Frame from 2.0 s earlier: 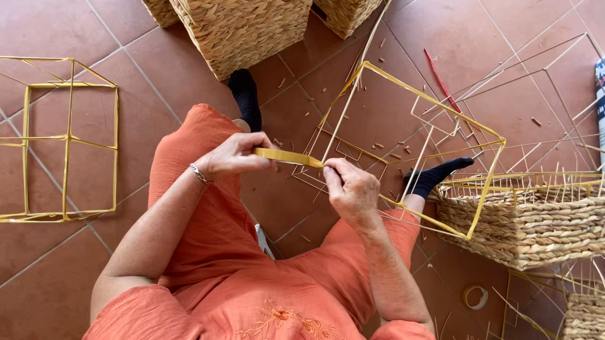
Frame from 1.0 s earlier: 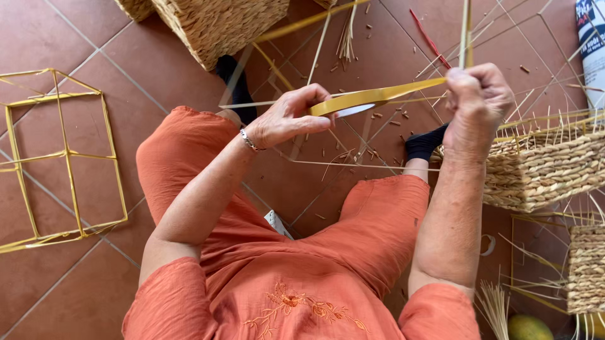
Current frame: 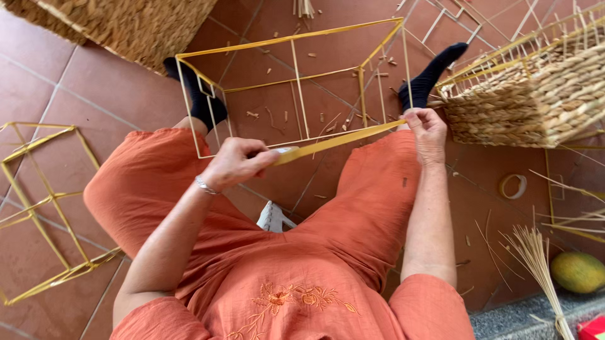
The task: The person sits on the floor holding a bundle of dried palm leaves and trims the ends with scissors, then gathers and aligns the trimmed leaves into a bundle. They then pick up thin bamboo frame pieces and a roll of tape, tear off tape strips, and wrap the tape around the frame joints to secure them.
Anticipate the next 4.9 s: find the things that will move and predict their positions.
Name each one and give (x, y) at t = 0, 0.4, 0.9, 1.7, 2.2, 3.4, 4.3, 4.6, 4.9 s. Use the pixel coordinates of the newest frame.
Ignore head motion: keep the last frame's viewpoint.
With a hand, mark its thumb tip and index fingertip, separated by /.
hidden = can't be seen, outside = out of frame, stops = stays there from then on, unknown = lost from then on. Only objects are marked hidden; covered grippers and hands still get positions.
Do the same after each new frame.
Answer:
roll of yellow tape: (278, 155) (216, 176) (188, 168) (181, 164) (182, 166) (181, 163) stops
box frame partly wrapped in yellow tape: (298, 90) (323, 83) (319, 86) (312, 88) (307, 86) stops
left hand: (273, 155)/(269, 165) (213, 171)/(215, 178) (225, 160)/(200, 166) (220, 162)/(222, 156) (227, 158)/(223, 156) stops
right hand: (409, 110)/(409, 111) (431, 100)/(432, 102) (435, 101)/(437, 104) (433, 97)/(443, 106) (350, 133)/(347, 126) (425, 110)/(420, 109) (425, 117)/(430, 113) (423, 117)/(430, 113) (428, 114)/(432, 111)

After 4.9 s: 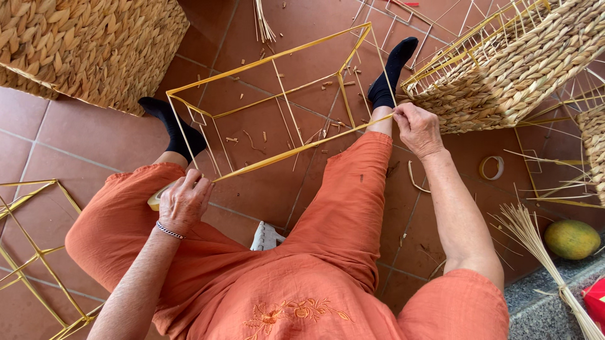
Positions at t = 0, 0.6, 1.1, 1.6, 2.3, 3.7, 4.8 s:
roll of yellow tape: (164, 196) (165, 196) (168, 194) (170, 194) (187, 198) (201, 199) (203, 199)
left hand: (211, 186)/(204, 186) (212, 185)/(205, 185) (215, 185)/(208, 185) (216, 185)/(209, 185) (230, 189)/(225, 190) (242, 191)/(236, 193) (244, 191)/(237, 193)
right hand: (395, 114)/(398, 111) (394, 110)/(395, 111) (392, 100)/(392, 103) (393, 96)/(390, 93) (377, 89)/(373, 90) (309, 140)/(320, 140) (281, 158)/(280, 155)

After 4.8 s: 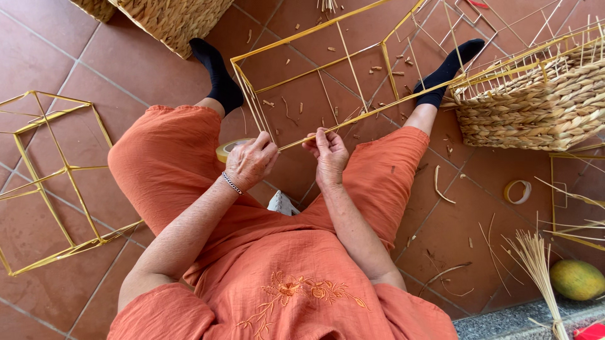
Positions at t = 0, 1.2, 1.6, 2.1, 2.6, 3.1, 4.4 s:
roll of yellow tape: (236, 151) (237, 151) (236, 152) (235, 151) (237, 151) (240, 157) (262, 154)
left hand: (277, 153)/(269, 153) (276, 156)/(273, 151) (276, 156)/(272, 152) (274, 156)/(269, 153) (276, 155)/(271, 153) (277, 160)/(275, 138) (273, 166)/(259, 147)
right hand: (320, 129)/(319, 127) (297, 138)/(300, 134) (302, 133)/(302, 128) (337, 117)/(332, 119) (364, 111)/(358, 112) (296, 150)/(292, 139) (272, 128)/(279, 128)

